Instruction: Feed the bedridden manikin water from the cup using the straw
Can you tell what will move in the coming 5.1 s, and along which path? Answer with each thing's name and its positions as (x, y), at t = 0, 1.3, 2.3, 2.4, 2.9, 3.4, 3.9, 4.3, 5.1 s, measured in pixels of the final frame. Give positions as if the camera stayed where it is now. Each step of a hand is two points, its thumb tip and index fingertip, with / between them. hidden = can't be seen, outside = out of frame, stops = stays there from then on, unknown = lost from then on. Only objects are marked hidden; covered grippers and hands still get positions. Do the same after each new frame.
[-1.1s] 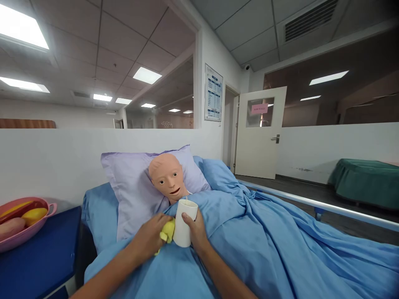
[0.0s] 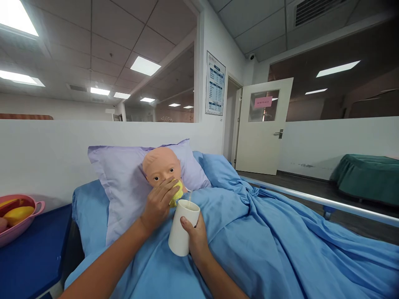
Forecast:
white cup with straw: (183, 228) (185, 227) (185, 229) (185, 229) (184, 231) (184, 230) (185, 230) (184, 232) (92, 245)
yellow cloth: (176, 192) (168, 186) (169, 189) (168, 190) (166, 193) (164, 199) (171, 194) (165, 196) outside
left hand: (170, 196)/(182, 189) (178, 199)/(184, 194) (179, 199)/(186, 191) (179, 201)/(185, 192) (178, 203)/(183, 196) (170, 209)/(180, 201) (179, 203)/(184, 195) (176, 208)/(181, 201) outside

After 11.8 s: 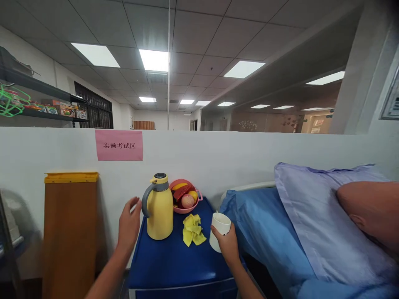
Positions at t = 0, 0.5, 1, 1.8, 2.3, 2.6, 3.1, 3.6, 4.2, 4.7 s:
white cup with straw: (219, 232) (257, 285) outside hidden hidden hidden hidden hidden hidden hidden
yellow thermos jug with grey handle: (160, 208) (161, 213) (171, 226) hidden hidden hidden hidden hidden hidden hidden
left hand: (140, 200)/(139, 199) (157, 179)/(154, 196) (172, 166)/(162, 185) unknown
right hand: (213, 224)/(222, 220) (248, 267)/(257, 255) outside unknown

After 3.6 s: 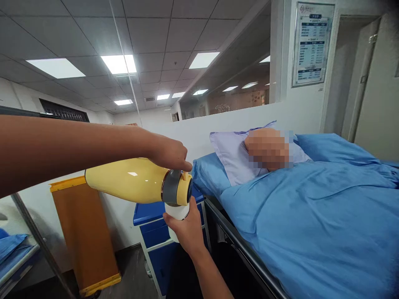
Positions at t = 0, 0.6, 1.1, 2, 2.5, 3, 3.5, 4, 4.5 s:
white cup with straw: (177, 218) (178, 216) (178, 217) (173, 218) (191, 212) (185, 188) (185, 182) (186, 180) (188, 180)
yellow thermos jug with grey handle: (137, 180) (139, 181) (138, 182) (136, 184) (134, 190) (143, 181) stops
left hand: (194, 170)/(171, 173) (198, 169)/(176, 170) (198, 170)/(179, 169) (190, 174)/(172, 173) (142, 155)/(133, 165) (130, 163)/(131, 175) (130, 164)/(131, 175) (130, 163)/(131, 175) (142, 180)/(138, 180)
right hand: (166, 214)/(176, 200) (168, 213)/(178, 197) (168, 212)/(178, 195) (163, 213)/(173, 197) (184, 206)/(193, 199) (181, 187)/(187, 181) (180, 181)/(186, 177) (181, 178)/(188, 175) (182, 178)/(189, 174)

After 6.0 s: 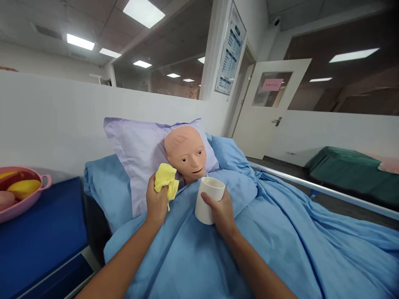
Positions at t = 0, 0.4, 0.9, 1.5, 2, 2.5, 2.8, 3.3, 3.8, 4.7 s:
yellow cloth: (166, 181) (174, 187) (178, 190) stops
left hand: (167, 183)/(162, 172) (174, 189)/(167, 180) (178, 191)/(171, 184) stops
right hand: (201, 192)/(209, 185) (200, 197)/(205, 187) (201, 198)/(201, 189) (200, 201)/(199, 190) (208, 194)/(201, 188) (206, 196)/(199, 189) (206, 195)/(199, 187) (205, 194)/(200, 187) (205, 196)/(199, 189) (208, 192)/(202, 186)

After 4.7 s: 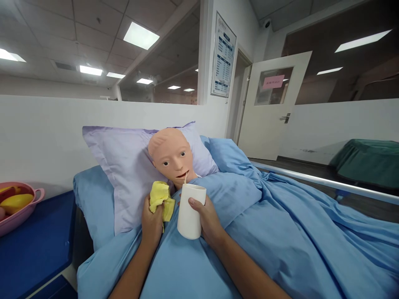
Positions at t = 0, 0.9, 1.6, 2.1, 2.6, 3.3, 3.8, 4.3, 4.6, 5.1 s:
white cup with straw: (191, 211) (196, 213) (205, 205) (205, 209) (206, 204) (205, 204) (200, 218) (199, 212) (198, 209) (191, 217)
yellow cloth: (161, 199) (182, 171) (182, 183) (197, 176) (180, 193) (184, 191) (201, 186) (180, 200) (171, 205) (164, 216)
left hand: (162, 199)/(158, 193) (173, 180)/(178, 164) (185, 190)/(194, 183) (198, 183)/(206, 174) (182, 198)/(189, 192) (186, 197)/(192, 190) (196, 181)/(204, 175) (181, 199)/(185, 192) (170, 205)/(170, 197) (165, 216)/(163, 204)
right hand: (188, 197)/(187, 192) (188, 208)/(195, 193) (203, 193)/(205, 186) (203, 195)/(207, 187) (203, 195)/(206, 187) (203, 194)/(205, 186) (201, 193)/(206, 181) unknown

